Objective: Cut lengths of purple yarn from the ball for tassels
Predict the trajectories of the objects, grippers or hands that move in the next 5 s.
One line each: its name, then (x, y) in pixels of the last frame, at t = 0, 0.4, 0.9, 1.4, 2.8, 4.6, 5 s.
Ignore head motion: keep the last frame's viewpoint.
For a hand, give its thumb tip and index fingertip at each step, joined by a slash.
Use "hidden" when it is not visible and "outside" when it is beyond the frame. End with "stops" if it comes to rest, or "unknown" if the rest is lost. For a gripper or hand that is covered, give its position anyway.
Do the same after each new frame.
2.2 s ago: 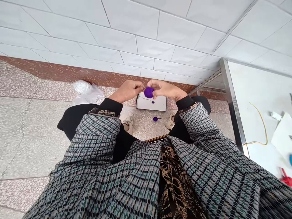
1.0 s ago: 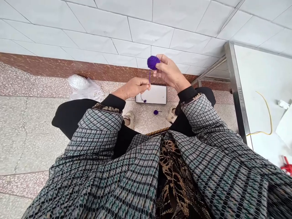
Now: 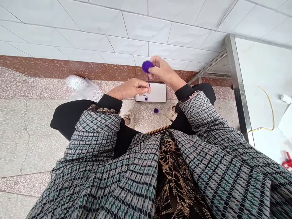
purple yarn ball: (147, 66) (153, 55) (148, 74) (144, 76) (148, 84) (149, 80) (155, 50)
left hand: (146, 90)/(145, 93) (144, 85)/(143, 89) (139, 81)/(138, 86) (138, 80)/(137, 85) (144, 85)/(144, 88) (145, 84)/(145, 88) (145, 86)/(143, 89)
right hand: (146, 72)/(148, 66) (148, 58)/(149, 55) (147, 78)/(146, 70) (143, 78)/(143, 71) (148, 87)/(145, 79) (147, 84)/(146, 76) (147, 54)/(152, 50)

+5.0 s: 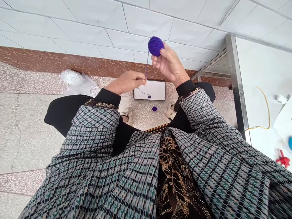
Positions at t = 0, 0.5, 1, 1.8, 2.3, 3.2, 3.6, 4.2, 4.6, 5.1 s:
purple yarn ball: (156, 46) (156, 46) (144, 74) (153, 86) (151, 96) (146, 98) (149, 98) (148, 86) (146, 93) (146, 98)
left hand: (144, 83)/(142, 87) (143, 86)/(141, 89) (138, 78)/(139, 81) (156, 99)/(154, 102) unknown
right hand: (146, 50)/(152, 47) (151, 48)/(156, 48) (147, 81)/(146, 70) (153, 88)/(153, 81) (150, 100)/(150, 94) (149, 97)/(145, 89) (150, 98)/(147, 91) (146, 90)/(146, 84) (146, 97)/(145, 90) (148, 101)/(143, 95)

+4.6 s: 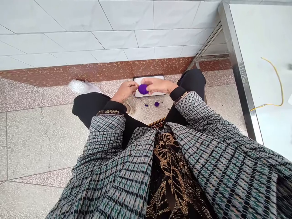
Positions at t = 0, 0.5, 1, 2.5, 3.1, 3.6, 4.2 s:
purple yarn ball: (143, 89) (145, 94) (144, 95) (147, 88) (141, 75) (138, 77) (143, 77)
left hand: (139, 89)/(138, 91) (140, 89)/(138, 92) (139, 88)/(138, 91) (144, 93)/(143, 95) (145, 88)/(141, 85) (143, 79)/(140, 81) (146, 83)/(145, 79)
right hand: (144, 92)/(142, 86) (147, 97)/(142, 91) (145, 95)/(141, 89) (146, 91)/(145, 85) (140, 77)/(143, 72) (139, 79)/(142, 74) (140, 75)/(144, 74)

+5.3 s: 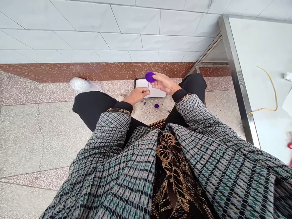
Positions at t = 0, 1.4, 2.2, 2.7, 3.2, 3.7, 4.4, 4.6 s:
purple yarn ball: (150, 77) (150, 87) (152, 74) (153, 73) (173, 58) (150, 81) (152, 86) (152, 98)
right hand: (147, 80)/(150, 77) (150, 88)/(149, 83) (150, 78)/(152, 74) (151, 71)/(154, 70) (167, 57)/(167, 61) (150, 81)/(150, 79) (151, 88)/(152, 84) (153, 100)/(150, 97)

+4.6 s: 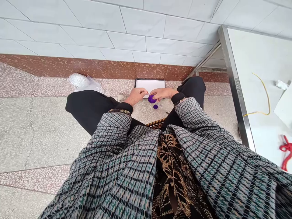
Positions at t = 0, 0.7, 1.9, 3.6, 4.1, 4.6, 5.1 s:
purple yarn ball: (152, 99) (151, 90) (153, 97) (156, 79) (161, 72) (157, 56) (156, 56)
purple yarn ball: (156, 106) (156, 106) (156, 106) hidden (152, 95) (137, 58) (133, 52)
right hand: (153, 101)/(150, 97) (149, 90)/(150, 90) (150, 98)/(151, 96) (152, 80)/(151, 77) (155, 67)/(161, 72) (149, 45)/(153, 57) (151, 40)/(152, 54)

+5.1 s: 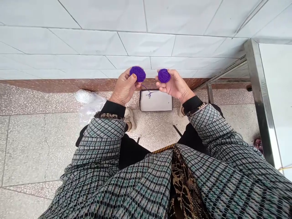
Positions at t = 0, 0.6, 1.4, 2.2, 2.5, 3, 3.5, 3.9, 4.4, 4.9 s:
purple yarn ball: (164, 75) (162, 93) (179, 78) (200, 66) (173, 84) (165, 91) (165, 91) (163, 94) (180, 86) (198, 84)
purple yarn ball: (138, 74) (151, 86) (173, 66) (199, 52) (164, 75) (155, 85) (155, 85) (154, 87) (135, 98) (93, 79)
left hand: (135, 75)/(142, 72) (155, 92)/(153, 81) (141, 92)/(138, 96) (123, 101)/(124, 102) (142, 88)/(145, 81) (152, 91)/(154, 82) (150, 87)/(151, 84) (151, 87)/(150, 89) (130, 97)/(130, 97) (92, 74)/(92, 78)
right hand: (158, 60)/(159, 72) (143, 83)/(149, 85) (170, 58)/(169, 68) (204, 49)/(196, 53) (159, 66)/(162, 75) (149, 73)/(151, 83) (148, 72)/(151, 86) (147, 74)/(149, 86) (164, 80)/(173, 86) (190, 80)/(191, 82)

